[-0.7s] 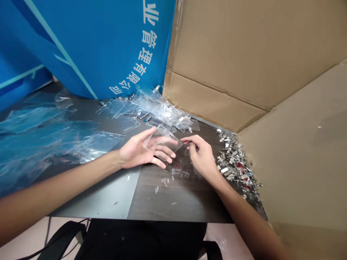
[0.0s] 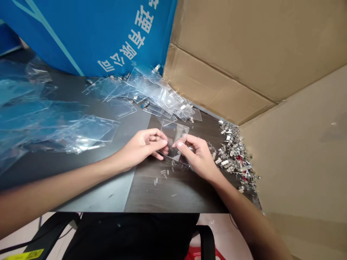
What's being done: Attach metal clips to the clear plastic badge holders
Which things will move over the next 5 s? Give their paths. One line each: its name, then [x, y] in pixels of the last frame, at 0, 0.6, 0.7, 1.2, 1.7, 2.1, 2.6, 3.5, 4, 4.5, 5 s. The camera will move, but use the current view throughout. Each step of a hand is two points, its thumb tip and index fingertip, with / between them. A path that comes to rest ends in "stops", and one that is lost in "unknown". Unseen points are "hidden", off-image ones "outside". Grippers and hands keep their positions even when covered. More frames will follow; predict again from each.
clear plastic badge holder: [174, 139] [171, 142] [166, 143] [161, 150] [163, 146] [165, 146] [163, 144] [164, 139] [164, 137] [165, 137] [151, 126]
metal badge clip: [183, 144] [177, 153] [181, 152] [179, 146] [171, 154] [170, 154] [173, 154] [173, 153] [171, 151] [174, 150] [169, 135]
left hand: [173, 142]/[168, 142] [170, 151]/[171, 129] [165, 148]/[170, 126] [166, 142]/[164, 139] [167, 143]/[159, 142] [166, 145]/[158, 142] [164, 144]/[160, 134] [168, 151]/[163, 128] [166, 150]/[161, 127] [169, 151]/[163, 128] [153, 115]/[145, 124]
right hand: [175, 143]/[176, 151] [171, 152]/[163, 158] [172, 154]/[162, 151] [172, 144]/[170, 145] [166, 154]/[170, 158] [165, 153]/[169, 158] [166, 157]/[166, 157] [163, 160]/[164, 157] [167, 154]/[164, 157] [172, 150]/[168, 158] [177, 137]/[173, 130]

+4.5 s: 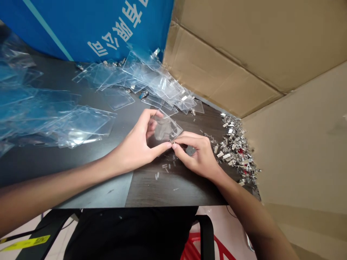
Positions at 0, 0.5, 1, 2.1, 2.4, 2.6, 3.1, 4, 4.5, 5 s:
clear plastic badge holder: [166, 130] [150, 118] [145, 32] hidden hidden hidden hidden hidden hidden hidden
metal badge clip: [176, 144] [171, 128] hidden hidden hidden hidden hidden hidden hidden hidden
clear plastic badge holder: hidden hidden hidden [100, 121] [100, 103] [150, 121] [165, 126] [162, 131] [163, 135] [166, 141]
metal badge clip: hidden hidden hidden hidden hidden hidden [191, 133] [183, 133] [183, 137] [185, 140]
left hand: [170, 144]/[163, 120] [153, 104]/[144, 115] [145, 32]/[135, 25] [91, 125]/[95, 119] [102, 104]/[107, 110] [147, 116]/[148, 111] [167, 131]/[167, 117] [167, 130]/[172, 114] [170, 139]/[169, 128] [172, 142]/[171, 130]
right hand: [174, 144]/[170, 152] [179, 130]/[174, 122] [180, 128]/[174, 125] [213, 141]/[203, 138] [207, 138]/[201, 137] [203, 134]/[199, 134] [194, 133]/[192, 135] [178, 133]/[183, 129] [172, 142]/[178, 135] [176, 142]/[175, 142]

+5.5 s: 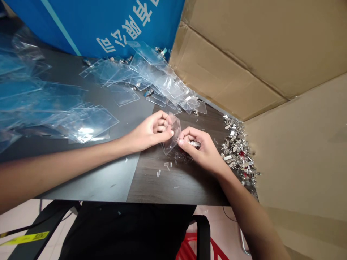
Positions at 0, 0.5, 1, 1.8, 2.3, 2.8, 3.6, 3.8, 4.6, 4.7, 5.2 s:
clear plastic badge holder: [171, 135] [171, 133] [171, 133] [171, 127] [170, 126] [159, 106] [146, 52] stops
metal badge clip: [190, 143] [183, 138] [184, 138] [182, 137] [182, 138] [172, 119] hidden hidden hidden hidden hidden
clear plastic badge holder: hidden hidden hidden hidden hidden hidden hidden hidden hidden [91, 127] [167, 127]
metal badge clip: hidden hidden hidden hidden hidden hidden hidden hidden [201, 138] [198, 139] [189, 131]
left hand: [176, 137]/[170, 126] [176, 135]/[167, 123] [176, 137]/[176, 106] [175, 138]/[172, 108] [176, 141]/[168, 107] [165, 100]/[156, 104] [140, 37]/[131, 27] [123, 74]/[119, 78] unknown
right hand: [173, 142]/[180, 144] [179, 139]/[175, 138] [179, 141]/[177, 134] [176, 144]/[177, 136] [179, 141]/[181, 140] [181, 130]/[182, 119] [187, 129]/[182, 126] [201, 132]/[203, 130] [204, 143]/[196, 138] [200, 139]/[192, 136] [184, 128]/[180, 132]

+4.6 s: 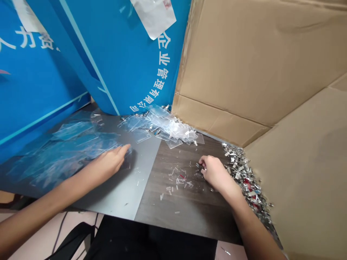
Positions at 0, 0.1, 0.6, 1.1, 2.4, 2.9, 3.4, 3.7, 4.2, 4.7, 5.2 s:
clear plastic badge holder: hidden [121, 158] [170, 156] [171, 163] stops
metal badge clip: [203, 165] [199, 166] [185, 159] [180, 162] [184, 165] [176, 166] [173, 162] [174, 164] [174, 165] [180, 166] [180, 166]
right hand: [205, 170]/[198, 165] [201, 166]/[194, 163] [181, 156]/[179, 159] [176, 159]/[176, 159] [173, 167]/[177, 164] [169, 171]/[176, 173] [173, 168]/[172, 166] [172, 169]/[174, 168] [170, 172]/[175, 169] [171, 172]/[176, 168] [172, 170]/[177, 168]

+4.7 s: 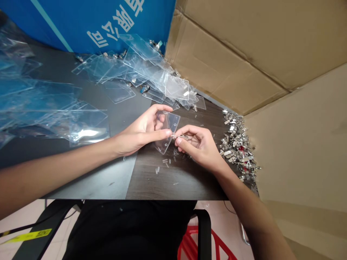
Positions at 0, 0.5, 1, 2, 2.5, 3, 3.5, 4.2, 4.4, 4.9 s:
clear plastic badge holder: [166, 132] [166, 131] [166, 131] [165, 129] [165, 127] [166, 129] [161, 124] [166, 123] [163, 126] [163, 126]
metal badge clip: [181, 136] [181, 137] [182, 138] [182, 139] [183, 141] [186, 141] [188, 139] [185, 129] [186, 129] [181, 127]
left hand: [175, 134]/[173, 111] [176, 136]/[172, 111] [177, 139]/[172, 110] [179, 140]/[168, 107] [180, 139]/[168, 108] [182, 141]/[166, 101] [173, 132]/[160, 113] [170, 124]/[171, 123] [173, 128]/[176, 127] [172, 126]/[175, 124]
right hand: [169, 145]/[175, 139] [171, 143]/[176, 140] [171, 143]/[175, 140] [176, 142]/[174, 141] [172, 144]/[176, 144] [179, 141]/[178, 145] [180, 136]/[178, 139] [181, 130]/[178, 130] [181, 130]/[179, 129] [181, 133]/[180, 135]

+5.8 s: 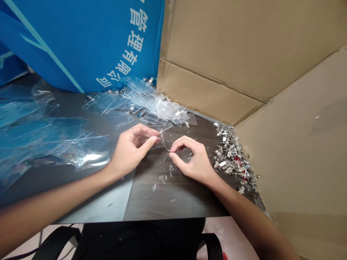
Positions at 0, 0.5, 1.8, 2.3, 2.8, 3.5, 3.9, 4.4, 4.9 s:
clear plastic badge holder: [159, 139] [148, 124] hidden hidden hidden hidden hidden hidden hidden
metal badge clip: [172, 152] [156, 139] hidden hidden hidden hidden hidden hidden hidden
clear plastic badge holder: [92, 152] [92, 152] [91, 154] [108, 140] [154, 138] [144, 145] [154, 160] [158, 147] [147, 146]
metal badge clip: hidden hidden hidden hidden [197, 137] [183, 133] [181, 141] [168, 150] [163, 154]
left hand: [163, 137]/[156, 139] [153, 126]/[148, 126] [107, 160]/[111, 141] [120, 135]/[116, 129] [155, 133]/[144, 139] [142, 144]/[146, 145] [142, 155]/[156, 144] [143, 144]/[160, 146] [152, 147]/[148, 127]
right hand: [173, 153]/[173, 155] [169, 152]/[169, 154] [204, 146]/[207, 142] [209, 145]/[208, 140] [200, 131]/[193, 128] [185, 135]/[179, 128] [182, 137]/[175, 143] [161, 147]/[161, 161] [149, 150]/[154, 166]

